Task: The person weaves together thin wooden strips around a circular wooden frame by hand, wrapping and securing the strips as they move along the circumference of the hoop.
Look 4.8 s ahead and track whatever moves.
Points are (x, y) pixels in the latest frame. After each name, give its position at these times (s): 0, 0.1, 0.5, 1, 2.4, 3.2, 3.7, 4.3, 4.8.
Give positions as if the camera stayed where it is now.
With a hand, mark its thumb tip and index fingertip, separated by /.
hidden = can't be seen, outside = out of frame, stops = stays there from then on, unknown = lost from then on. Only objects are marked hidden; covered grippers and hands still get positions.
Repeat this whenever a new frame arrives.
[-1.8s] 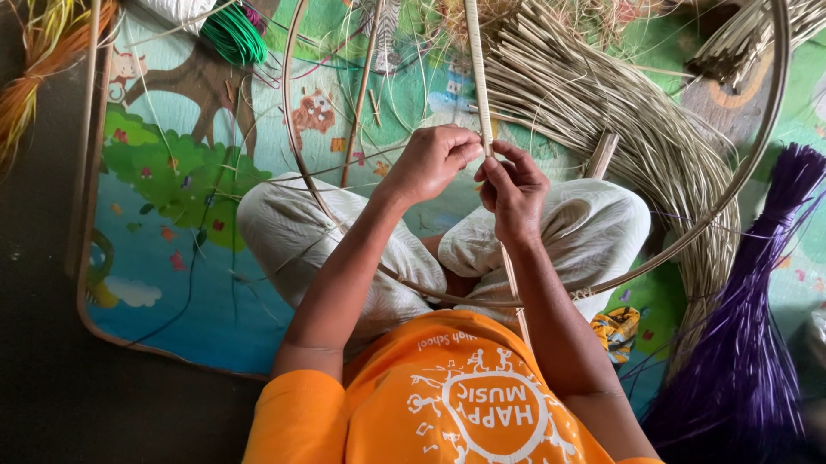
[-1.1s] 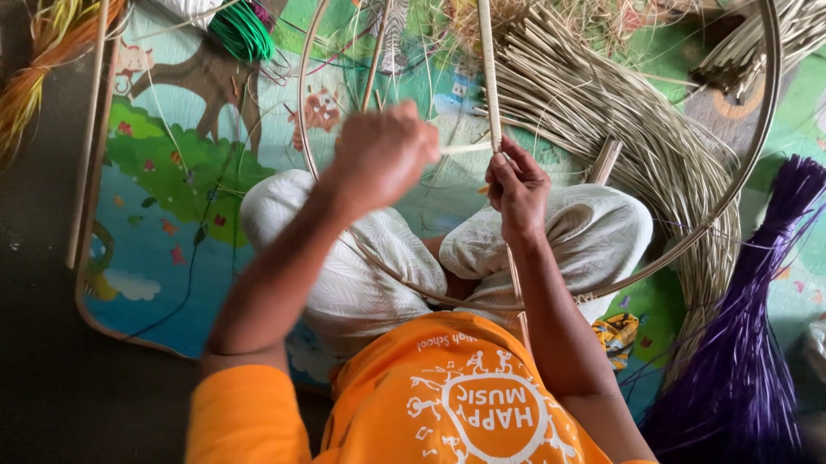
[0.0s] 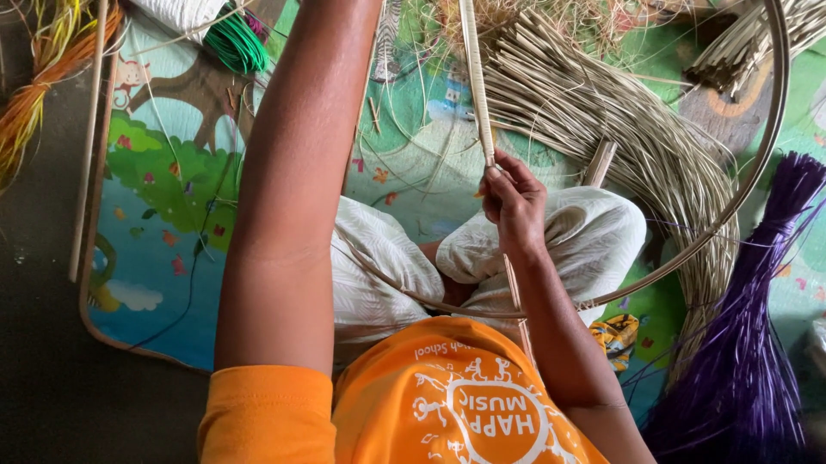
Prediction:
wooden hoop with wrapped crossbar: (483, 116) (490, 117) (580, 54) (532, 51) (491, 99) (482, 135) (470, 144) stops
bunch of pale flexible wrapping strips: (475, 95) (478, 85) (545, 117) (522, 83) hidden (469, 167) (462, 191) stops
right hand: (494, 169)/(494, 150) (501, 161)/(501, 142) (577, 65)/(583, 36) (530, 43)/(539, 13) (494, 123)/(487, 115) (492, 173)/(507, 164) (482, 188)/(487, 182) (474, 201)/(481, 184) (478, 206)/(482, 187)

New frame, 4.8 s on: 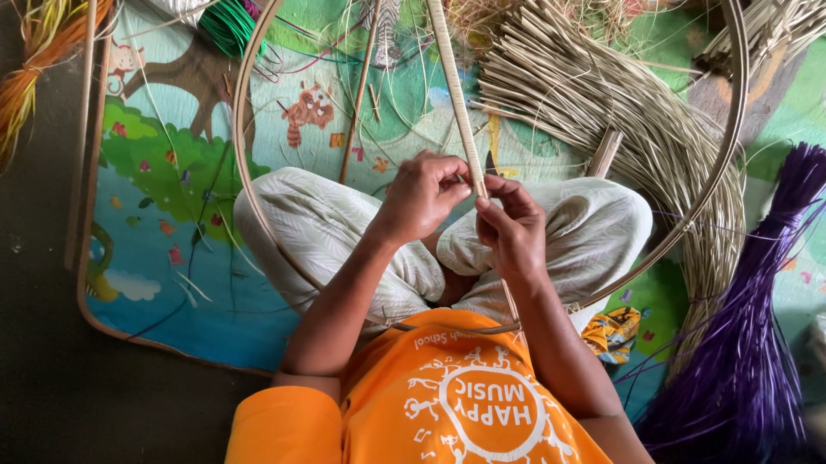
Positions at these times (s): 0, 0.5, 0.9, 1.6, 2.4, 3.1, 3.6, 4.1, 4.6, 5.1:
wooden hoop with wrapped crossbar: (466, 138) (462, 139) (463, 140) (459, 140) (457, 141) (456, 141) (448, 141) stops
bunch of pale flexible wrapping strips: (462, 191) (423, 238) (423, 235) (420, 238) (415, 250) (418, 249) (411, 253) (420, 254) stops
left hand: (473, 187)/(472, 187) (479, 190)/(481, 190) (480, 188)/(479, 191) (484, 192)/(472, 198) (468, 187)/(466, 195) (474, 190)/(474, 191) (466, 188)/(465, 188) (473, 187)/(481, 175) (465, 189)/(467, 151) (456, 195)/(459, 165)
right hand: (480, 200)/(485, 181) (479, 212)/(486, 196) (479, 212)/(485, 197) (476, 213)/(482, 201) (473, 211)/(478, 201) (473, 213)/(476, 202) (469, 215)/(473, 201) (465, 214)/(470, 201) stops

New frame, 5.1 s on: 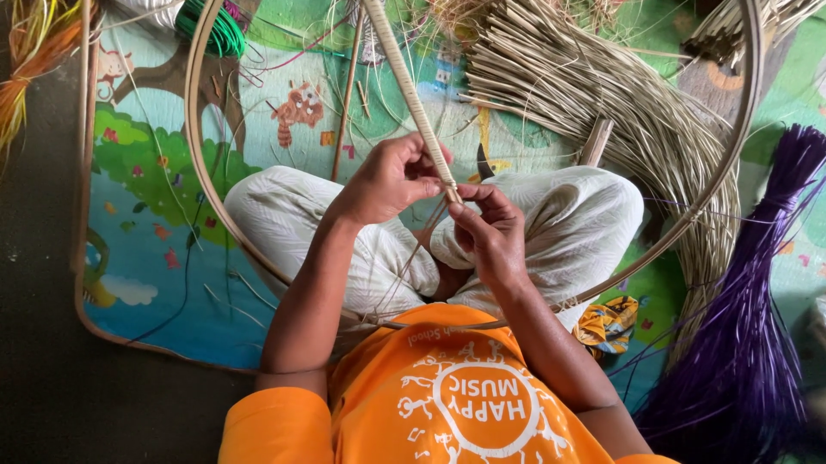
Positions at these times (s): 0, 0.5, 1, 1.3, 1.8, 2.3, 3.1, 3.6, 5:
wooden hoop with wrapped crossbar: (430, 139) (435, 139) (441, 140) (445, 140) (445, 141) (438, 141) (449, 137) (455, 138) (456, 130)
bunch of pale flexible wrapping strips: (410, 251) (405, 258) (441, 194) (444, 193) (445, 195) (449, 215) (527, 256) (468, 251) (437, 205)
left hand: (446, 191)/(448, 162) (461, 204)/(448, 211) (442, 193)/(446, 199) (442, 189)/(448, 192) (447, 191)/(441, 202) (451, 222)/(434, 239) (454, 194)/(475, 168) (418, 237)/(404, 245) (422, 219)/(419, 223)
right hand: (453, 208)/(458, 196) (457, 208)/(461, 195) (459, 205)/(467, 192) (463, 205)/(468, 193) (462, 206)/(467, 187) (458, 208)/(460, 192) (477, 183)/(470, 193) (463, 200)/(490, 172) (470, 185)/(471, 175)

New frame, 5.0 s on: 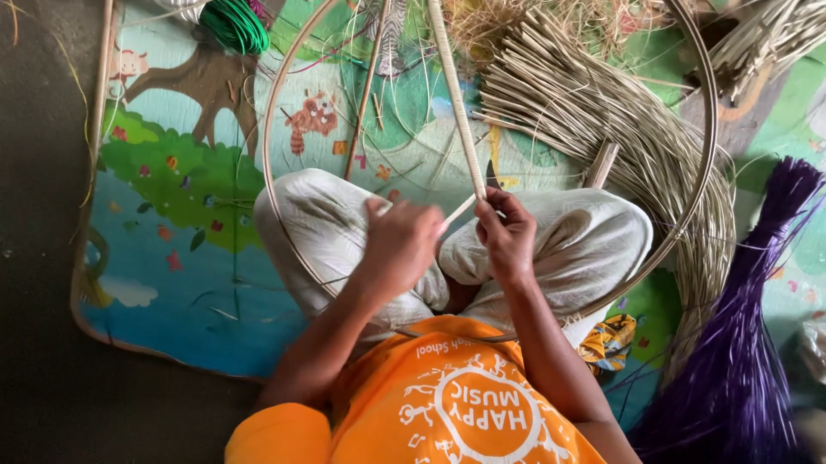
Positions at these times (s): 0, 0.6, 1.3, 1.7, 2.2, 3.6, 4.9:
wooden hoop with wrapped crossbar: (469, 148) (502, 154) (500, 153) (498, 157) (485, 167) (472, 173) (471, 178)
bunch of pale flexible wrapping strips: (449, 220) (453, 246) (448, 241) (437, 246) (425, 254) (406, 257) (394, 246)
long thin wooden strip: hidden hidden hidden hidden (259, 229) (215, 149) (473, 197)
left hand: (433, 234)/(431, 238) (246, 87)/(223, 55) (244, 129)/(245, 132) (249, 221)/(238, 217) (292, 184)/(287, 184) (274, 73)/(272, 46) (467, 205)/(469, 204)
right hand: (480, 203)/(481, 193) (511, 209)/(508, 207) (512, 206)/(508, 202) (507, 208)/(504, 203) (495, 213)/(492, 209) (481, 219)/(479, 217) (478, 211)/(476, 204)

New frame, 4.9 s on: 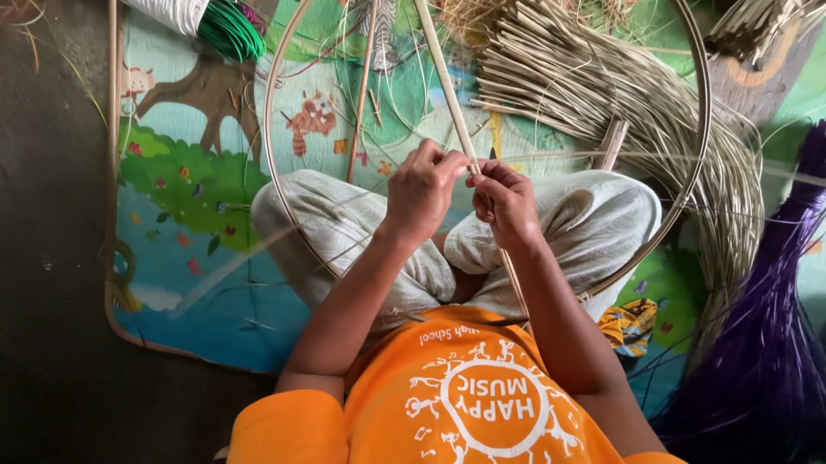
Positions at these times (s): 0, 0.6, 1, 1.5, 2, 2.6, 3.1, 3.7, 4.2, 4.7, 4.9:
bunch of pale flexible wrapping strips: (394, 219) (380, 230) (375, 227) (371, 232) (376, 229) (376, 225) (376, 228) (404, 216) (431, 197) (475, 202) (478, 207)
left hand: (461, 169)/(462, 168) (453, 162)/(449, 178) (467, 165)/(452, 182) (448, 165)/(440, 180) (463, 163)/(455, 178) (472, 162)/(459, 171) (463, 166)/(457, 172) (437, 162)/(449, 155) (452, 179)/(448, 191) (481, 134)/(489, 143) (477, 141)/(487, 147)
right hand: (475, 178)/(473, 171) (471, 175)/(469, 172) (469, 172)/(467, 172) (474, 176)/(469, 171) (478, 164)/(468, 172) (475, 158)/(467, 174) (475, 159)/(466, 176) (479, 158)/(469, 176) (474, 165)/(465, 182) (474, 173)/(469, 194) (472, 176)/(466, 198)

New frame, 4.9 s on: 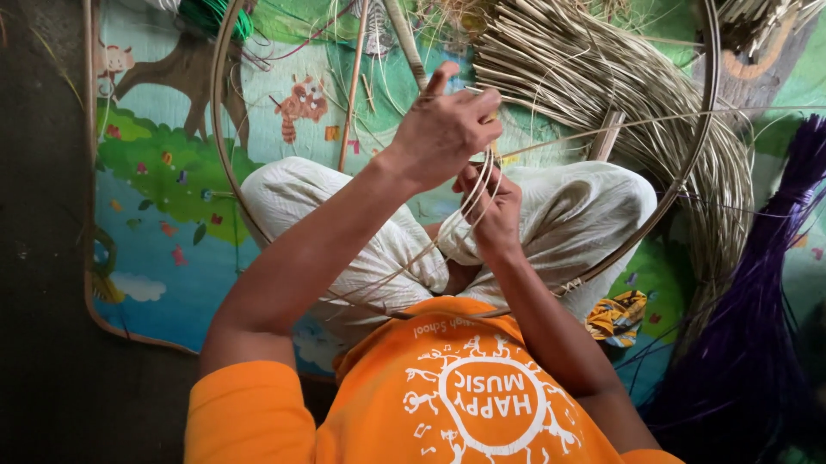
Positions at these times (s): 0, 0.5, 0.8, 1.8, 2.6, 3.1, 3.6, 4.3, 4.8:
wooden hoop with wrapped crossbar: (448, 137) (445, 134) (445, 135) (440, 133) (448, 135) (450, 132) (445, 133) (476, 132) (483, 138)
bunch of pale flexible wrapping strips: (472, 200) (471, 203) (469, 207) (430, 179) (439, 195) (523, 306) (542, 220) (474, 189) (308, 253)
left hand: (472, 132)/(482, 138) (482, 145)/(469, 144) (477, 146)/(470, 142) (441, 163)/(474, 142) (427, 209)/(411, 207) (548, 452)/(554, 447) (443, 190)/(449, 171) (438, 216)/(439, 235) (139, 319)/(116, 318)
right hand: (467, 168)/(460, 190) (465, 170)/(464, 190) (456, 170)/(457, 190) (456, 167)/(453, 178) (462, 168)/(463, 165) (464, 171)/(469, 179) (485, 169)/(482, 174) (481, 187)/(522, 155) (487, 181)/(491, 175)

